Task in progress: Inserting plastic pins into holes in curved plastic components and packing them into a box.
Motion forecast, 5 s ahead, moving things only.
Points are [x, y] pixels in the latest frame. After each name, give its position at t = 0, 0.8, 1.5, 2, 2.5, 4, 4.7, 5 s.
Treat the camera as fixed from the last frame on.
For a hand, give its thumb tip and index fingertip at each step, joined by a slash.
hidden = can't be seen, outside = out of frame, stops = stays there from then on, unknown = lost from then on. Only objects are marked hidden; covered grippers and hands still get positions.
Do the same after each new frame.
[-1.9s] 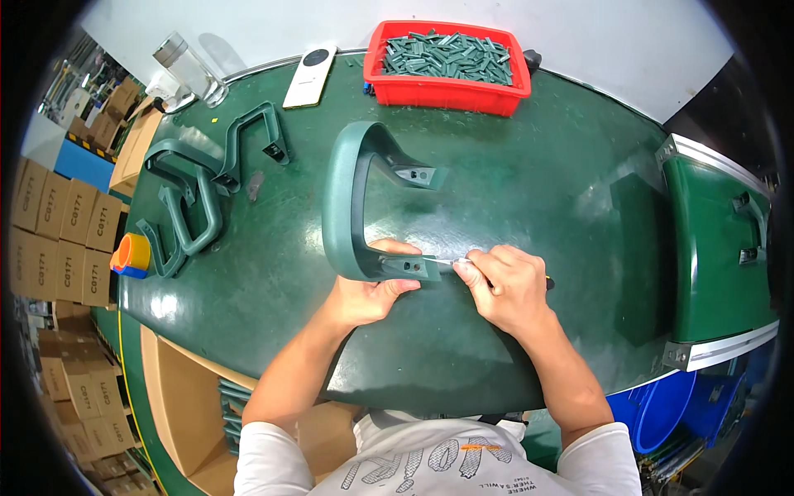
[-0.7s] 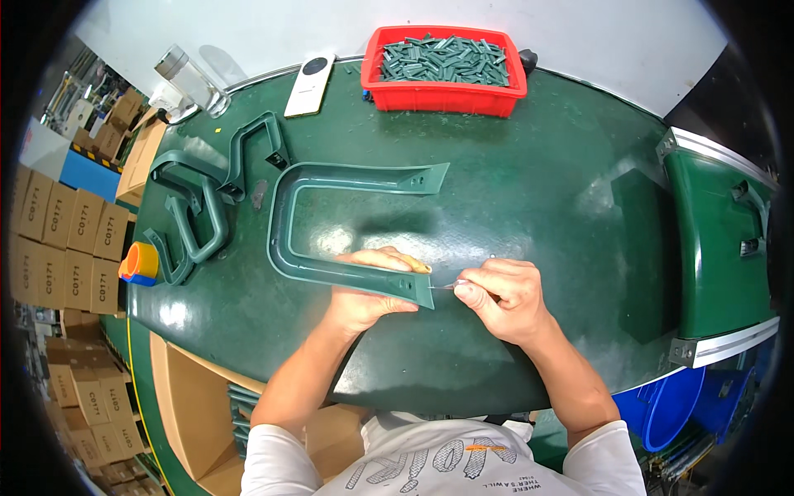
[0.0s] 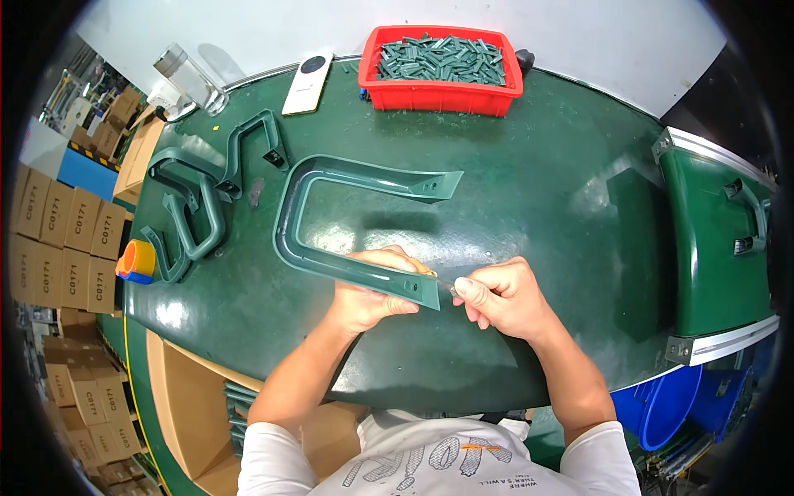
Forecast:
green U-shaped plastic handle: [289, 211] [288, 207] [291, 207] [305, 209] [313, 211] [202, 243] [270, 439] [273, 428]
yellow utility knife: [465, 290] [481, 287] [479, 275] [510, 245] [506, 249] [552, 259] [567, 238] [566, 243]
left hand: [418, 314]/[415, 272] [409, 284]/[397, 244] [408, 286]/[398, 246] [420, 326]/[415, 278] [414, 337]/[413, 284] [345, 302]/[327, 277] [310, 429]/[316, 438] [308, 420]/[319, 440]
right hand: [456, 280]/[463, 308] [456, 291]/[456, 279] [457, 279]/[468, 265] [491, 235]/[495, 228] [488, 238]/[490, 232] [553, 194]/[537, 214] [561, 180]/[546, 196] [561, 185]/[544, 201]

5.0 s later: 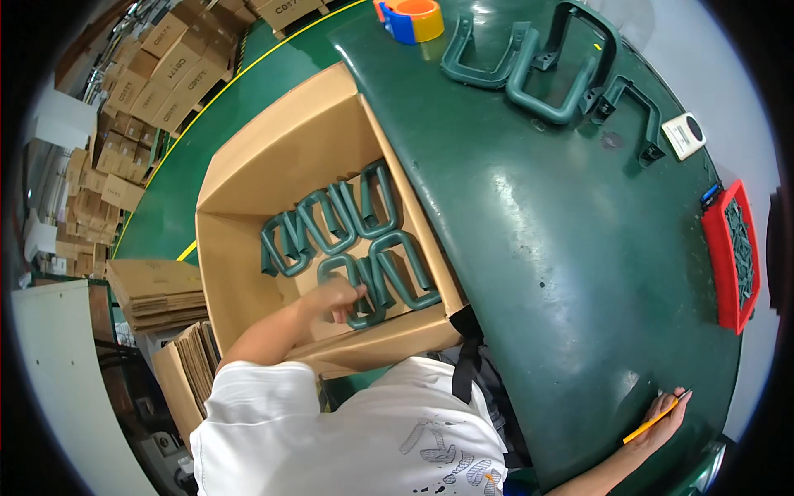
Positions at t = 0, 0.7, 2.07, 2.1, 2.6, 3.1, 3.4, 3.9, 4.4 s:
yellow utility knife: [654, 420] [649, 424] [644, 415] [643, 415] [641, 408] [634, 412] [635, 403] [653, 429] [638, 411]
green U-shaped plastic handle: [537, 107] [569, 144] [579, 188] stops
green U-shaped plastic handle: [639, 92] [639, 92] [639, 97] [638, 99] [665, 329] [650, 372] [715, 348] [678, 384] [660, 390]
left hand: [366, 288]/[350, 309] [582, 165]/[579, 149] [660, 174]/[655, 159] [658, 173]/[652, 162] [597, 308]/[627, 313] [575, 357]/[613, 331] [593, 451]/[656, 388] [604, 369]/[636, 353] [635, 404]/[662, 337]
right hand: [690, 393]/[677, 388] [682, 398]/[680, 385] [673, 388]/[672, 376] [672, 387]/[672, 376] [668, 379]/[667, 368] [674, 387]/[673, 354] [667, 374]/[668, 355] [661, 429]/[691, 372] [662, 396]/[656, 375]

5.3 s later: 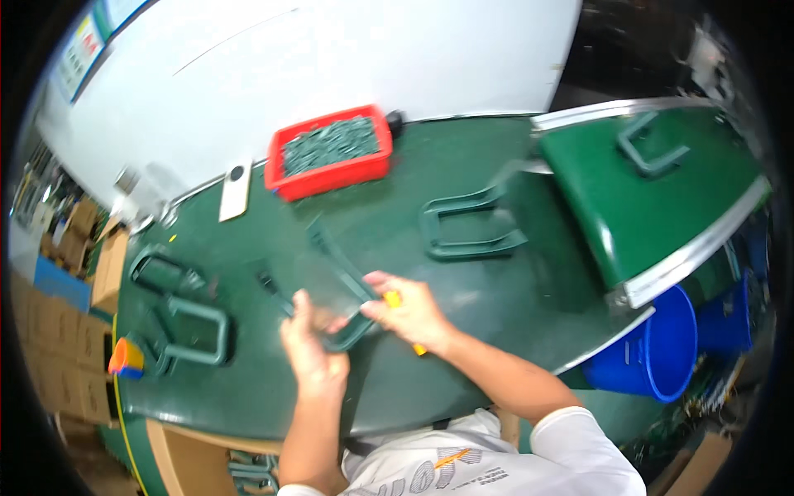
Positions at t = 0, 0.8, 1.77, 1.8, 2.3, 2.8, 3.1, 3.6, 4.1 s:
yellow utility knife: [402, 314] [397, 304] [375, 248] [378, 267] [393, 274] [374, 324] [395, 279] [391, 300] [393, 300]
green U-shaped plastic handle: [354, 332] [362, 313] [317, 297] [317, 295] [347, 319] [340, 317] [254, 252] stops
left hand: [299, 291]/[307, 301] [341, 299]/[340, 298] [266, 284]/[275, 282] [265, 285]/[274, 283] [285, 284]/[305, 282] [333, 299]/[307, 275] [330, 299]/[318, 279] [336, 312]/[321, 291] [334, 311]/[322, 293]
right hand: [363, 302]/[366, 279] [374, 282]/[374, 280] [346, 234]/[351, 220] [344, 260]/[352, 248] [364, 272]/[372, 264] [348, 307]/[340, 313] [381, 282]/[379, 269] [371, 304]/[376, 295] [371, 304]/[377, 296]

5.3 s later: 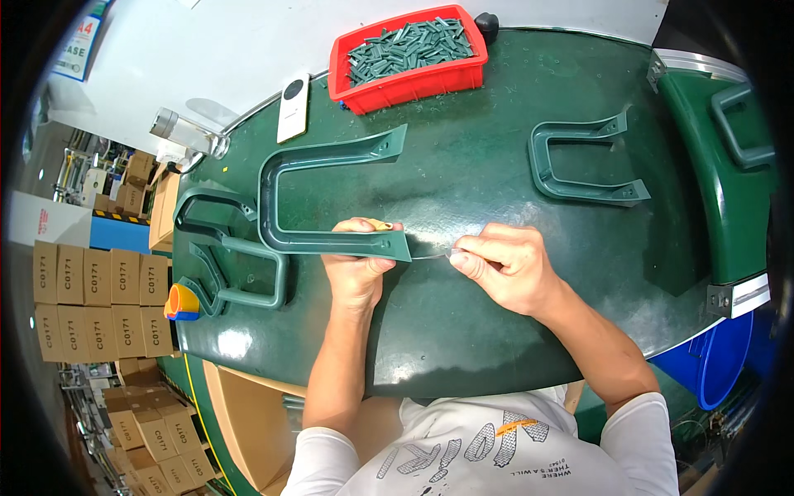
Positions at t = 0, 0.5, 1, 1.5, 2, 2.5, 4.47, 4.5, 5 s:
yellow utility knife: [478, 258] [478, 257] [488, 250] [472, 275] [502, 233] [517, 207] [537, 237] [536, 237] [543, 218]
green U-shaped plastic handle: [267, 201] [279, 202] [282, 203] [280, 202] [291, 195] [307, 193] [231, 230] [225, 250] [235, 387]
left hand: [394, 266]/[370, 224] [403, 275]/[381, 234] [414, 286]/[394, 239] [410, 282]/[390, 238] [406, 279]/[390, 233] [417, 291]/[406, 243] [407, 265]/[379, 241] [406, 271]/[376, 249] [350, 366]/[324, 363]
right hand: [456, 259]/[461, 251] [455, 257]/[461, 248] [468, 240]/[475, 256] [456, 272]/[486, 288] [477, 237]/[476, 228] [496, 199]/[500, 191] [522, 186]/[513, 219] [527, 182]/[516, 215] [519, 167]/[510, 190]

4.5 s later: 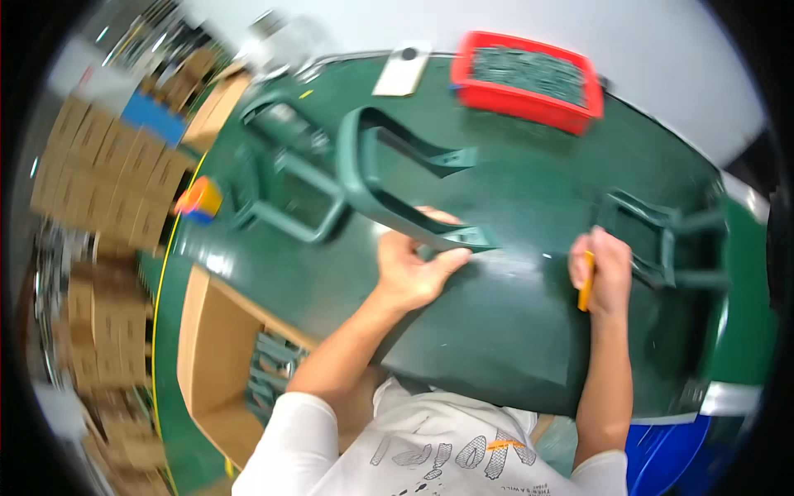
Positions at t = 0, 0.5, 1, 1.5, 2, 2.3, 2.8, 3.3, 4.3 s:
yellow utility knife: [586, 278] [591, 266] [594, 256] [595, 255] [591, 259] [587, 265] [547, 262] [587, 254] [558, 259]
green U-shaped plastic handle: [350, 155] [251, 306] [264, 419] [292, 403] [325, 433] [321, 446] [285, 408] [277, 409] [243, 413]
green U-shaped plastic handle: [608, 217] [608, 217] [608, 217] [608, 217] [608, 217] [608, 217] [608, 217] [608, 217] [528, 262]
left hand: [474, 260]/[456, 229] [369, 329]/[344, 317] [298, 432]/[294, 438] [302, 442]/[296, 436] [299, 433]/[295, 434] [308, 416]/[312, 422] [272, 413]/[273, 414] [324, 294]/[326, 285] [483, 204]/[475, 202]
right hand: [598, 230]/[576, 253] [592, 216]/[575, 232] [595, 209]/[578, 222] [594, 210]/[578, 223] [585, 212]/[571, 229] [580, 216]/[566, 233] [536, 272]/[545, 257] [574, 260]/[588, 242] [535, 232]/[541, 219]

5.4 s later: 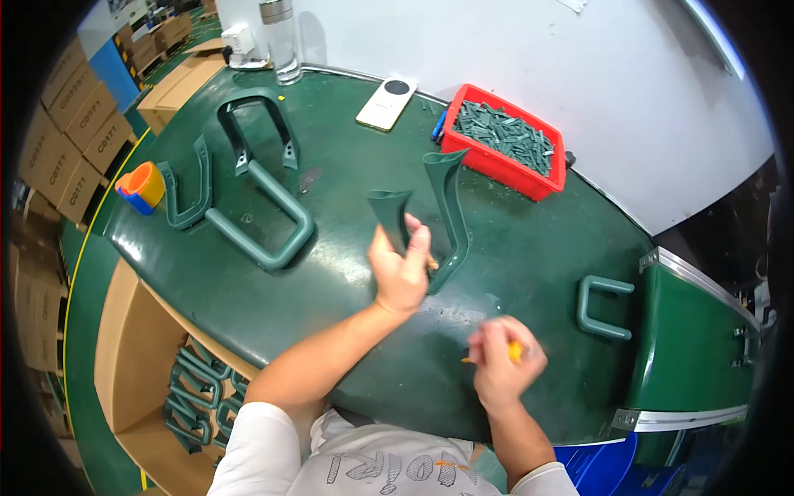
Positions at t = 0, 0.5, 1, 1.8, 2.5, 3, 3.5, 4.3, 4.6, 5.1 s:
yellow utility knife: [509, 352] [503, 286] [487, 340] [505, 311] [506, 315] [507, 314] [508, 323] [511, 317] [524, 311] [498, 334]
green U-shaped plastic handle: [442, 278] [465, 315] [504, 290] [498, 203] [512, 203] [518, 202] [492, 210] [499, 220] [495, 221] [487, 213]
left hand: [422, 227]/[415, 225] [430, 234]/[458, 239] [449, 259]/[454, 242] [465, 282]/[459, 276] [456, 287]/[450, 274] [460, 293]/[452, 279] [454, 299]/[449, 265] [459, 313]/[455, 278] [464, 322]/[460, 287] [460, 312]/[456, 279]
right hand: [491, 322]/[484, 329] [490, 269]/[495, 272] [485, 291]/[464, 288] [491, 304]/[499, 301] [488, 305]/[496, 305] [493, 302]/[498, 301] [491, 317]/[492, 313] [496, 308]/[497, 305] [515, 297]/[506, 304] [494, 321]/[490, 350]

